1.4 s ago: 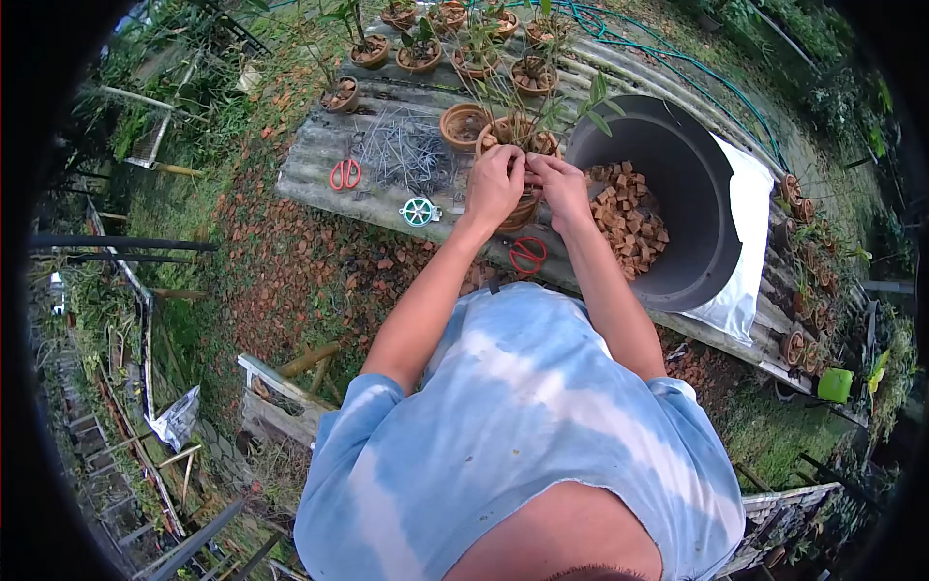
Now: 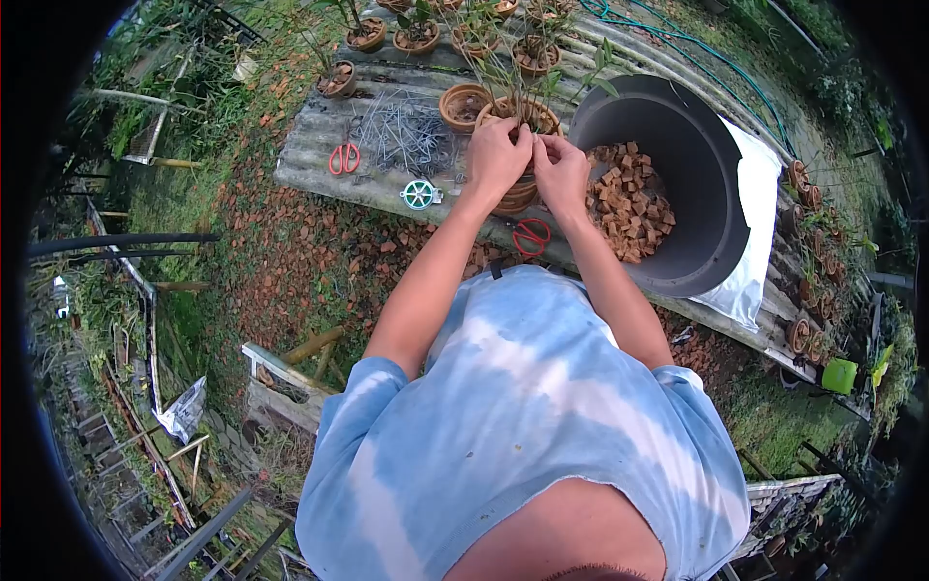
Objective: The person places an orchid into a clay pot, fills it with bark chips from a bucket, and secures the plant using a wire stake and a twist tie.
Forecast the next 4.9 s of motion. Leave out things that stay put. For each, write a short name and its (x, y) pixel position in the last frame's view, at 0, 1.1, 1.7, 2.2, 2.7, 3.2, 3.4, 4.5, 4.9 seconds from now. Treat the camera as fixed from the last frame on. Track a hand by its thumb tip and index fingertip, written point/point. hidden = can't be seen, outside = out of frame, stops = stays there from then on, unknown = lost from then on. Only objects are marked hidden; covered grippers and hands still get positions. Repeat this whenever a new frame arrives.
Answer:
thin green twist tie: (533, 134) (552, 116) (597, 134) (520, 154) (522, 139) (521, 124) stops
left hand: (527, 124)/(515, 129) (527, 130)/(516, 133) (527, 137)/(514, 126) (513, 161)/(515, 151) (504, 123)/(503, 121) (511, 119)/(505, 115) stops
right hand: (535, 138)/(534, 139) (551, 118)/(546, 119) (602, 141)/(599, 133) (528, 158)/(523, 157) (538, 139)/(552, 106) (529, 127)/(529, 110) stops

